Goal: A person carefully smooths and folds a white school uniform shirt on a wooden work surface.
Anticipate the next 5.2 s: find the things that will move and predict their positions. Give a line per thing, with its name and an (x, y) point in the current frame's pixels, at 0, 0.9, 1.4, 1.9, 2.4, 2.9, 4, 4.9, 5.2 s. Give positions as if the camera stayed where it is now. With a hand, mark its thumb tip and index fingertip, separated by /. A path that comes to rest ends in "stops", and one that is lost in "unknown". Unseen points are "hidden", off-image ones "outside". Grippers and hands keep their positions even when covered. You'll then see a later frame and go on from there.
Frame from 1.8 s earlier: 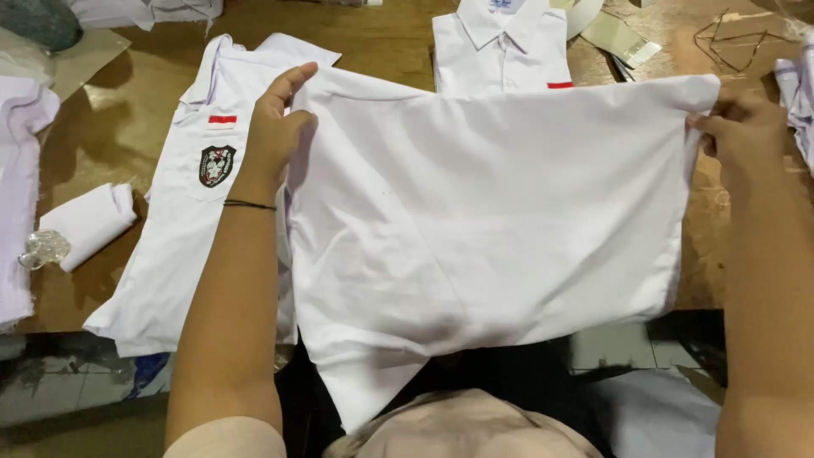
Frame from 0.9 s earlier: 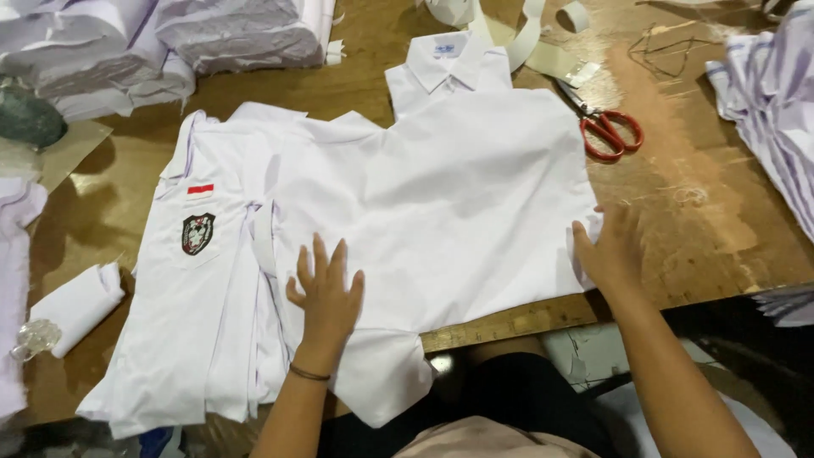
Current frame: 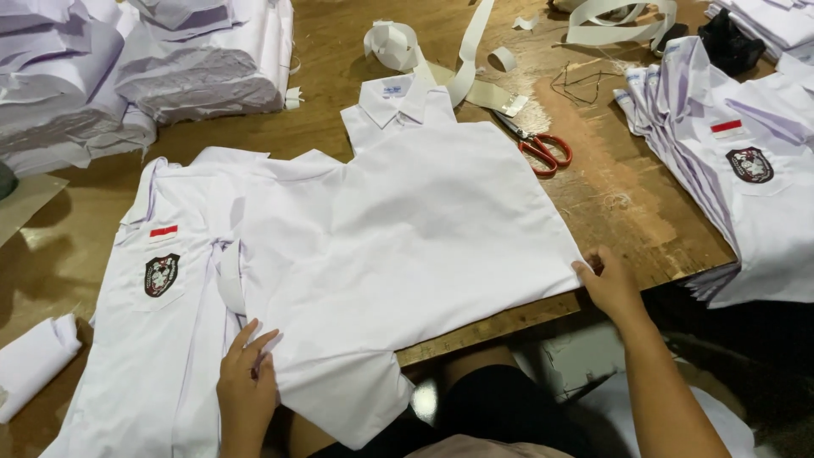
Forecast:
left hand: (264, 359)/(278, 336) (374, 287)/(366, 267) (375, 285)/(359, 264) (388, 270)/(376, 249) (392, 258)/(382, 237) (393, 259)/(383, 239) unknown
right hand: (577, 265)/(586, 268) (388, 282)/(387, 260) (495, 245)/(510, 220) (429, 253)/(431, 223) (435, 237)/(434, 216) (518, 210)/(529, 193) (506, 215)/(513, 197) (429, 290)/(430, 259) (490, 273)/(496, 241)

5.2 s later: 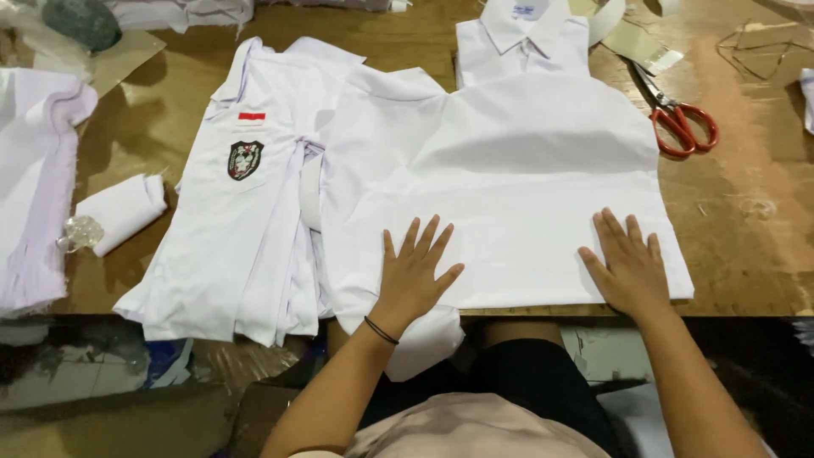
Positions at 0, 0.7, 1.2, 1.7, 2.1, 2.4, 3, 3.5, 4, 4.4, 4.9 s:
left hand: (461, 267)/(451, 226) (340, 258)/(331, 225) (345, 306)/(340, 274) (361, 320)/(350, 279) (355, 333)/(370, 303) (389, 330)/(379, 303) (421, 319)/(423, 308) (418, 326)/(414, 323) (367, 328)/(366, 324) (368, 333)/(362, 332) (475, 253)/(467, 225)
right hand: (584, 249)/(597, 216) (586, 252)/(597, 220) (584, 250)/(596, 220) (584, 248)/(596, 220) (587, 248)/(598, 220) (587, 250)/(598, 222) (463, 312)/(452, 292) (460, 304)/(447, 282) (468, 315)/(450, 299) (472, 316)/(453, 304) (471, 259)/(467, 221)

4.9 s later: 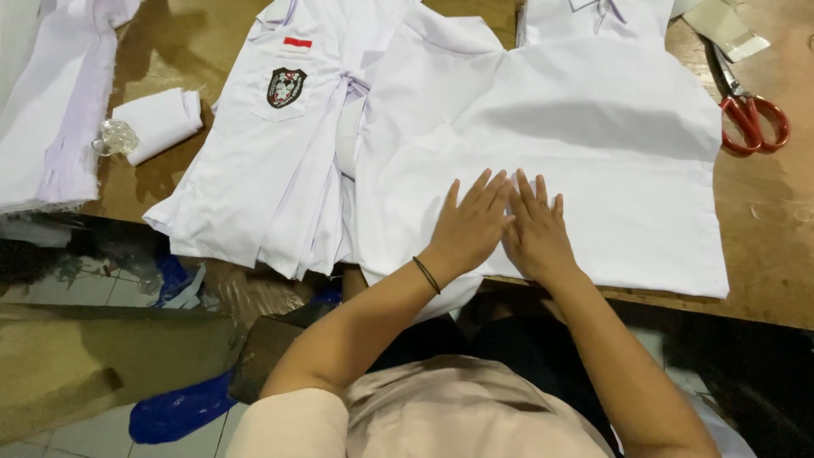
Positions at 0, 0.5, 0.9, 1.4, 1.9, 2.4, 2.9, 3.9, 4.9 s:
left hand: (513, 216)/(508, 187) (437, 208)/(424, 174) (407, 209)/(394, 170) (545, 200)/(540, 169) (474, 183)/(462, 153) (431, 173)/(423, 145) (470, 180)/(466, 150) (446, 188)/(436, 150) (423, 140)/(406, 116)
right hand: (505, 223)/(507, 184) (558, 214)/(568, 187) (649, 219)/(666, 192) (534, 195)/(538, 167) (647, 203)/(648, 180) (662, 204)/(671, 188) (474, 192)/(472, 165) (528, 191)/(538, 158) (643, 198)/(664, 178)

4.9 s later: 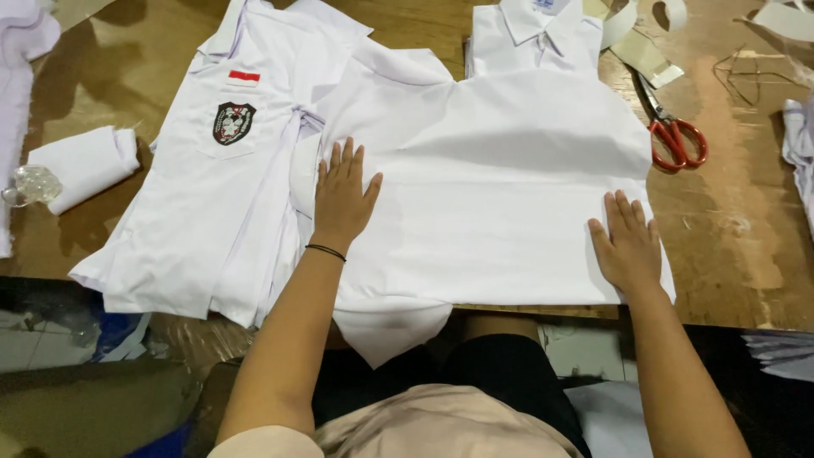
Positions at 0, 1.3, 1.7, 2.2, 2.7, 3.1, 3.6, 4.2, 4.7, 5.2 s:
left hand: (380, 175)/(361, 150) (466, 241)/(456, 209) (469, 241)/(458, 210) (468, 239)/(455, 208) (465, 242)/(458, 205) (491, 244)/(482, 202) (539, 237)/(540, 204) (496, 246)/(490, 216) (507, 242)/(508, 207) (513, 243)/(507, 208)
right hand: (592, 221)/(607, 199) (587, 249)/(595, 220) (588, 240)/(599, 214) (469, 238)/(462, 212) (580, 234)/(583, 204) (563, 224)/(570, 197) (528, 235)/(526, 201) (611, 234)/(609, 210) (541, 229)/(549, 198) (551, 228)/(552, 204)

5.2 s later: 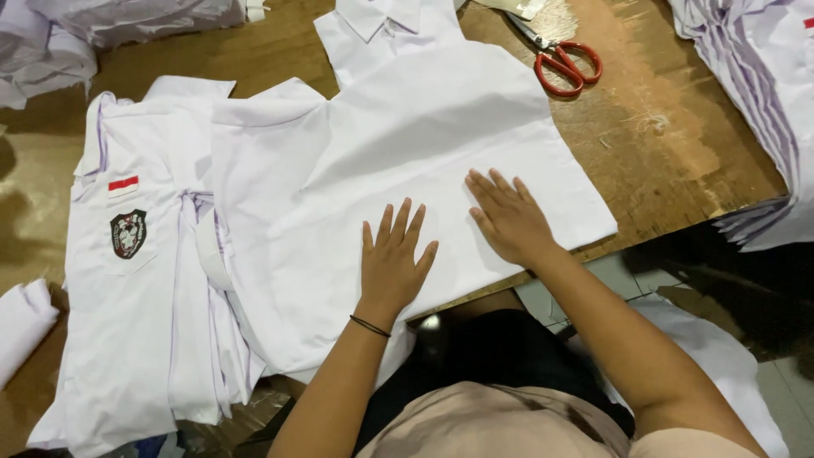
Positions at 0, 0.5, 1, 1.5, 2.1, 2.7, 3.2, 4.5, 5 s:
left hand: (434, 242)/(420, 208) (347, 272)/(330, 243) (356, 274)/(336, 236) (396, 242)/(385, 211) (317, 266)/(304, 238) (388, 227)/(379, 200) (377, 248)/(368, 219) (402, 247)/(387, 218) (330, 270)/(317, 242)
right hand: (469, 210)/(466, 183) (530, 189)/(534, 162) (478, 205)/(478, 168) (400, 235)/(390, 210) (520, 175)/(520, 150) (387, 246)/(378, 213) (413, 227)/(405, 201) (403, 246)/(393, 217) (495, 197)/(496, 171)

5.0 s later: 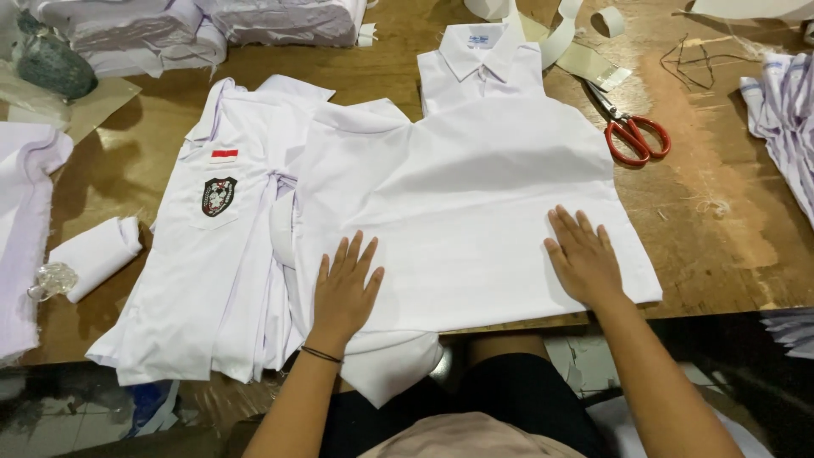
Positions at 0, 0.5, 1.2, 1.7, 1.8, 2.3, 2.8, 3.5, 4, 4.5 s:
left hand: (383, 268)/(374, 241) (408, 263)/(397, 235) (438, 270)/(430, 240) (364, 274)/(356, 247) (364, 273)/(355, 246) (448, 265)/(445, 235) (404, 265)/(397, 238) (361, 273)/(354, 243) (443, 230)/(425, 202) (387, 211)/(367, 192)
right hand: (546, 239)/(550, 217) (515, 246)/(518, 218) (484, 254)/(484, 230) (576, 237)/(582, 216) (577, 238)/(582, 216) (449, 258)/(447, 233) (521, 243)/(525, 217) (579, 237)/(586, 212) (443, 234)/(440, 208) (493, 218)/(496, 194)

